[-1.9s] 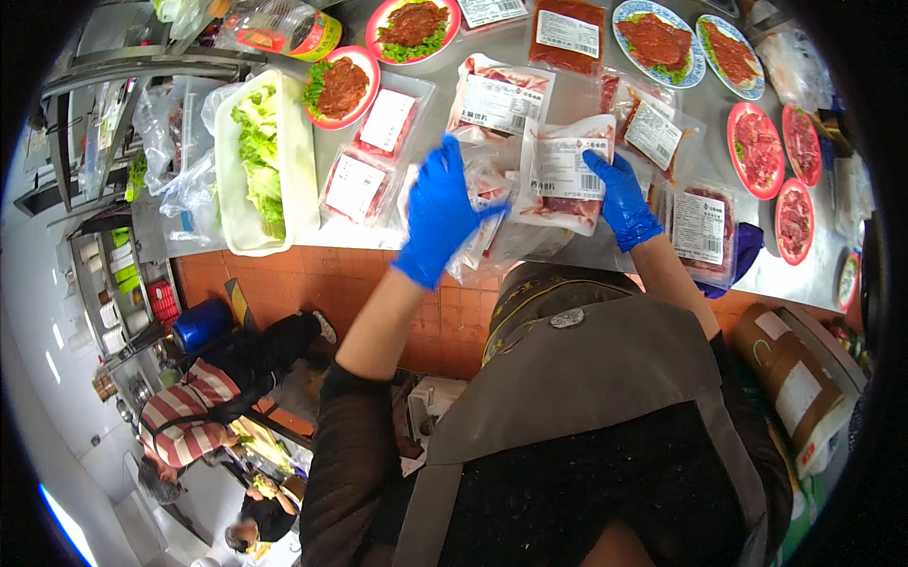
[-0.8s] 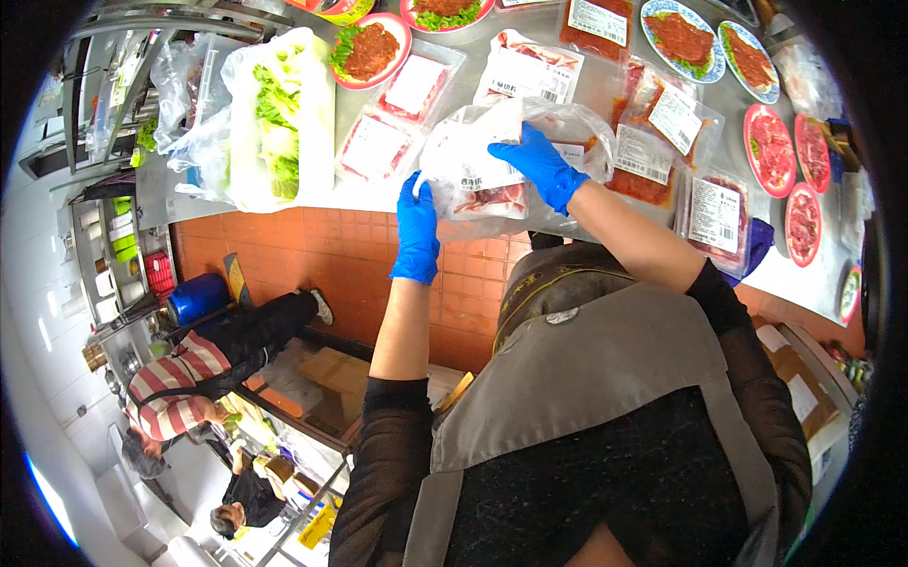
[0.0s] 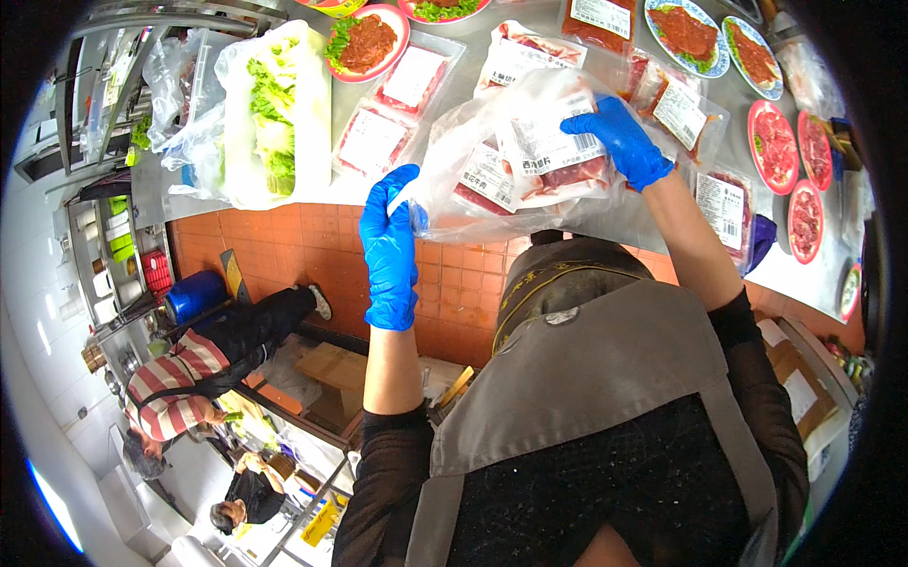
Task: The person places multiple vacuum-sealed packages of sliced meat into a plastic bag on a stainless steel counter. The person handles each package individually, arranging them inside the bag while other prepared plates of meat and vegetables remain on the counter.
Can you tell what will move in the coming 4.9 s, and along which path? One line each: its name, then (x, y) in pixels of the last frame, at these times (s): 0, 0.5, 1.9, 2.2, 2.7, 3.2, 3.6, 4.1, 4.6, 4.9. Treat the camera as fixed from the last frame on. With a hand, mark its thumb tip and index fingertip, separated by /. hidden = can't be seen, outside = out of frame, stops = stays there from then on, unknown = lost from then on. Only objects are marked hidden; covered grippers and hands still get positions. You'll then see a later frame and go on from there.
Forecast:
bunch of white vacuum meat packs: (553, 146) (646, 161) (665, 180) (673, 181) (675, 185) (674, 182) (680, 176) (696, 173) (733, 187) (732, 194)
clear plastic bag: (490, 163) (522, 155) (546, 167) (546, 167) (546, 167) (546, 167) (546, 167) (546, 167) (527, 157) (519, 148)
small clear pack of red beef: (487, 180) (475, 188) (507, 118) (502, 116) (468, 99) (550, 179) (500, 149) (485, 161) (507, 161) (507, 161)
pouch of orange marinated meat: (564, 160) (564, 160) (564, 160) (564, 160) (564, 160) (564, 160) (564, 160) (564, 160) (568, 157) (554, 130)
left hand: (408, 207)/(412, 172) (515, 192)/(528, 161) (474, 124)/(472, 122) (465, 118)/(464, 123) (439, 133)/(437, 123) (505, 182)/(493, 175) (461, 155)/(439, 142) (447, 167)/(434, 151) (558, 172)/(570, 128) (550, 139)/(554, 107)
right hand: (566, 124)/(557, 107) (667, 144)/(654, 117) (683, 172)/(672, 141) (691, 175)/(681, 142) (694, 182)/(684, 148) (691, 178)/(681, 146) (698, 171)/(689, 138) (716, 170)/(707, 139) (758, 181)/(759, 155) (754, 189)/(748, 153)

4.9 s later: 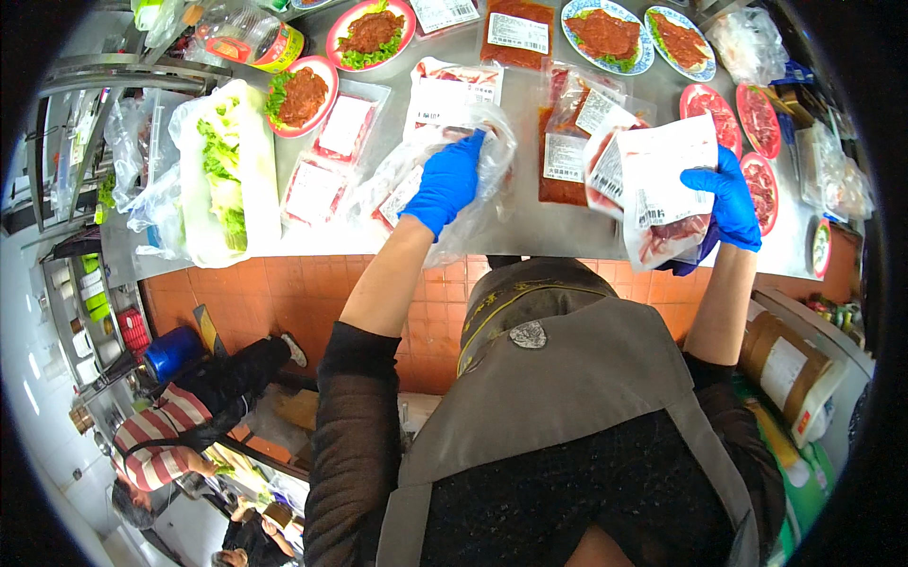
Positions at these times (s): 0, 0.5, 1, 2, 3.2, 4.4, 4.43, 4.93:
bunch of white vacuum meat packs: (664, 187) (558, 193) (594, 215) (605, 219) (601, 219) (591, 245) (594, 243) (612, 223)
clear plastic bag: (437, 184) (457, 189) (471, 188) (473, 194) (466, 197) (471, 192) (473, 191) (458, 195)
small clear pack of red beef: (399, 198) (399, 198) (399, 198) (399, 198) (399, 198) (413, 189) stops
pouch of orange marinated meat: (475, 159) (448, 148) (376, 166) (376, 157) (505, 192) (485, 201) (485, 201) (506, 197)
left hand: (479, 167)/(480, 135) (460, 159)/(459, 131) (348, 151)/(393, 134) (347, 175)/(357, 159) (516, 227)/(520, 190) (458, 232)/(443, 182) (462, 230)/(445, 182) (488, 247)/(478, 201)
right hand: (686, 177)/(677, 143) (553, 173)/(511, 149) (605, 206)/(577, 185) (616, 207)/(594, 187) (606, 205)/(582, 177) (568, 260)/(555, 238) (570, 260)/(555, 236) (636, 219)/(625, 185)

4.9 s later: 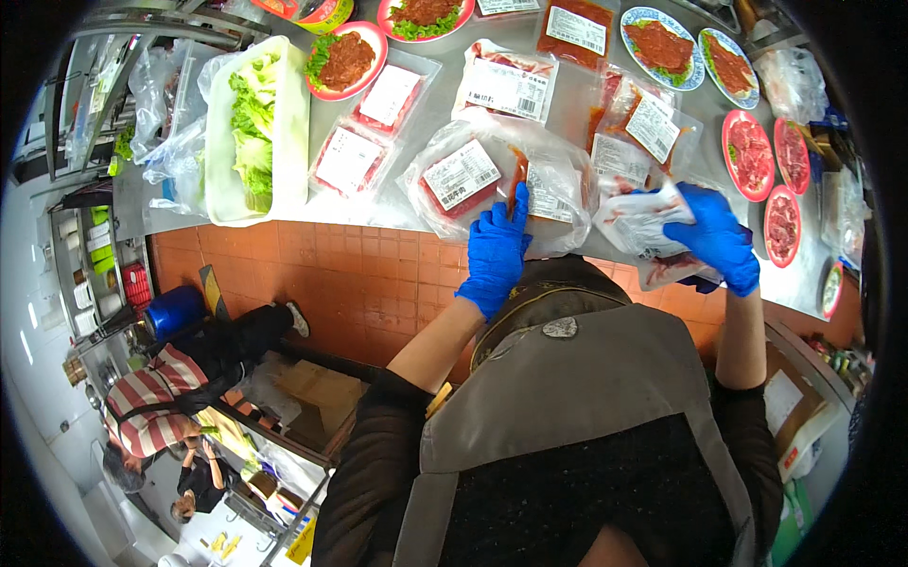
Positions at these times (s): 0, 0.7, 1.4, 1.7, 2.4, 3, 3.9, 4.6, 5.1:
bunch of white vacuum meat packs: (653, 231) (628, 181) (447, 177) (431, 174) (479, 206) (475, 206) (483, 239) (416, 270) (377, 260)
pouch of orange marinated meat: (546, 190) (531, 213) stops
small pouch of brown marinated meat: (653, 128) (653, 128) (621, 130) (596, 154) stops
large clear tray of sliced red meat: (629, 92) (629, 92) (629, 92) (629, 92) (658, 102) (694, 98) (638, 77) (544, 133) (599, 114)
left hand: (521, 238)/(519, 190) (571, 196)/(570, 170) (421, 211)/(429, 193) (406, 207)/(416, 189) (464, 235)/(461, 215) (459, 235)/(458, 213) (459, 262)/(461, 236) (403, 294)/(401, 269) (376, 287)/(371, 268)
right hand: (676, 231)/(669, 196) (670, 180)/(658, 150) (642, 153)/(652, 123) (624, 168)/(627, 135) (688, 116)/(687, 114) (723, 116)/(720, 111) (691, 85)/(679, 74) (587, 96)/(581, 88) (645, 93)/(642, 82)

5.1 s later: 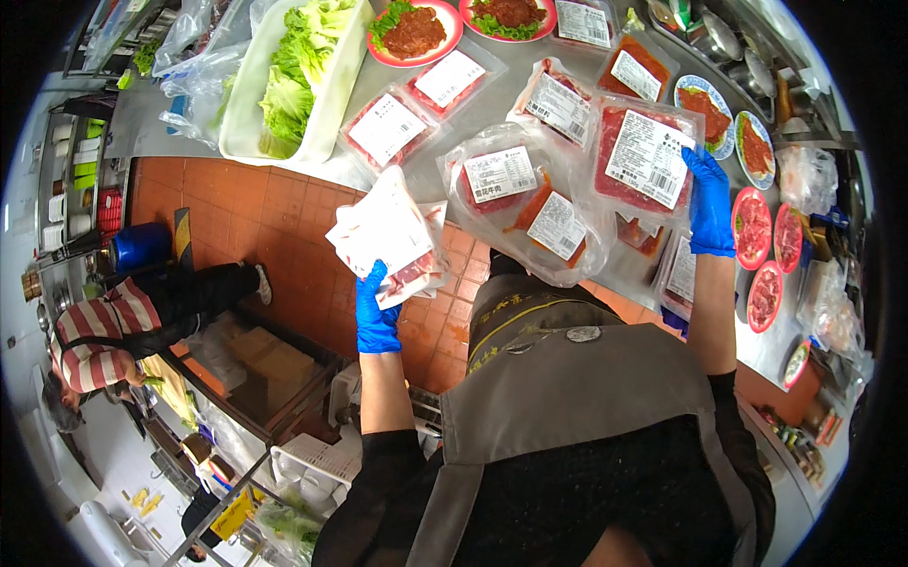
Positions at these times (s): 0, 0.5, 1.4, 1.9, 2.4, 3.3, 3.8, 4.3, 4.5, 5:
bunch of white vacuum meat packs: (387, 237) (385, 235) (390, 225) (391, 228) (411, 217) (480, 199) (639, 211) (723, 244) stops
large clear tray of sliced red meat: (643, 157) (603, 165) (622, 162) (630, 154) (529, 204) (582, 202) (625, 215) (693, 239) (692, 245) (697, 238)
white vacuum pack of marbled meat: (556, 105) (556, 105) (556, 105) (556, 105) (556, 105) (556, 105) (556, 105) (555, 107) (564, 107) (629, 96)
left hand: (382, 264)/(377, 245) (374, 264)/(370, 244) (380, 256)/(376, 236) (383, 258)/(375, 237) (418, 248)/(411, 226) (453, 223)/(451, 203) (616, 224)/(595, 176) (535, 114)/(508, 92) (542, 101)/(534, 91) (592, 98)/(598, 78)
right hand: (685, 151)/(684, 141) (643, 149)/(641, 140) (653, 154)/(661, 139) (670, 152)/(677, 140) (576, 186)/(568, 179) (619, 193)/(598, 180) (653, 230)/(646, 207) (729, 264)/(716, 245) (735, 270)/(723, 252) (736, 265)/(725, 244)

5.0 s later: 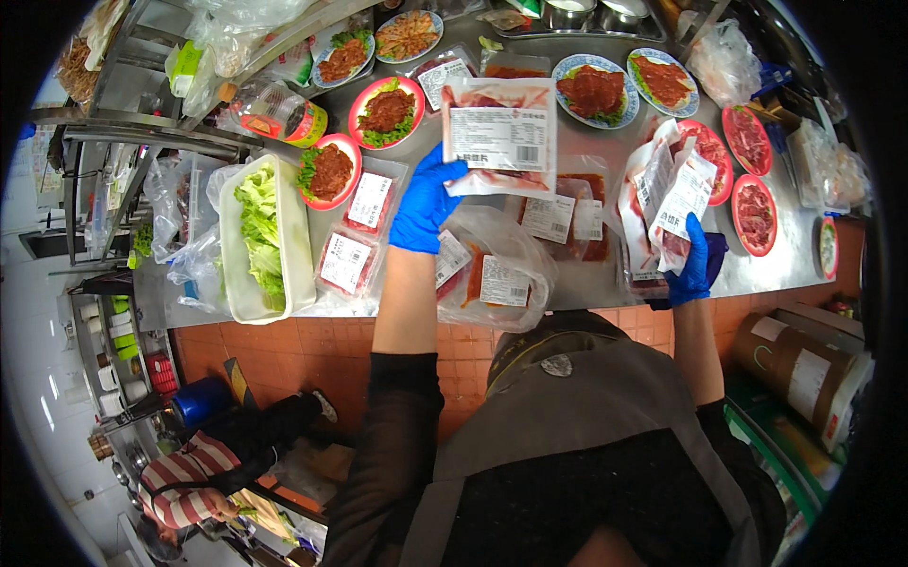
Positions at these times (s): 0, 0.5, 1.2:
bunch of white vacuum meat packs: (675, 201) (664, 190) (688, 164)
white vacuum pack of marbled meat: (499, 136) (592, 193) (646, 159)
left hand: (464, 165)/(467, 139) (587, 233)/(587, 201) (366, 292)/(349, 285)
right hand: (690, 216)/(672, 201) (679, 206)/(658, 197) (699, 201)/(702, 181)

